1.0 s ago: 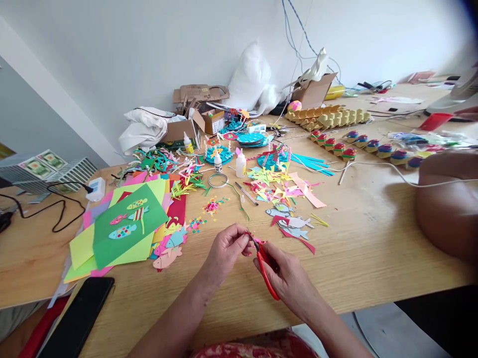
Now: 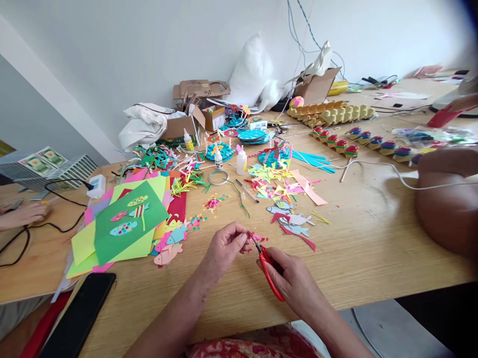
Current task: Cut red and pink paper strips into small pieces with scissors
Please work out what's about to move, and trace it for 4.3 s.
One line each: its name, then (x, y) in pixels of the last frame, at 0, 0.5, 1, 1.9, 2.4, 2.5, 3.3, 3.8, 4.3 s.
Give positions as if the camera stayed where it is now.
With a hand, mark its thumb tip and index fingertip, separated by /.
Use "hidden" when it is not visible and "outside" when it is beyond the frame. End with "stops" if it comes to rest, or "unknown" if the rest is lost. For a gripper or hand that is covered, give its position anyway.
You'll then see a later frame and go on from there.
red and pink paper strips: (249, 236) (248, 236) (249, 236) (252, 238) (253, 238) (253, 238) (212, 223) hidden hidden
left hand: (251, 235)/(250, 240) (249, 234)/(247, 239) (251, 236)/(249, 241) (253, 242)/(255, 245) (254, 240)/(254, 245) (253, 240)/(253, 245) (213, 225)/(213, 229) (193, 222)/(194, 229) (225, 261)/(228, 258)

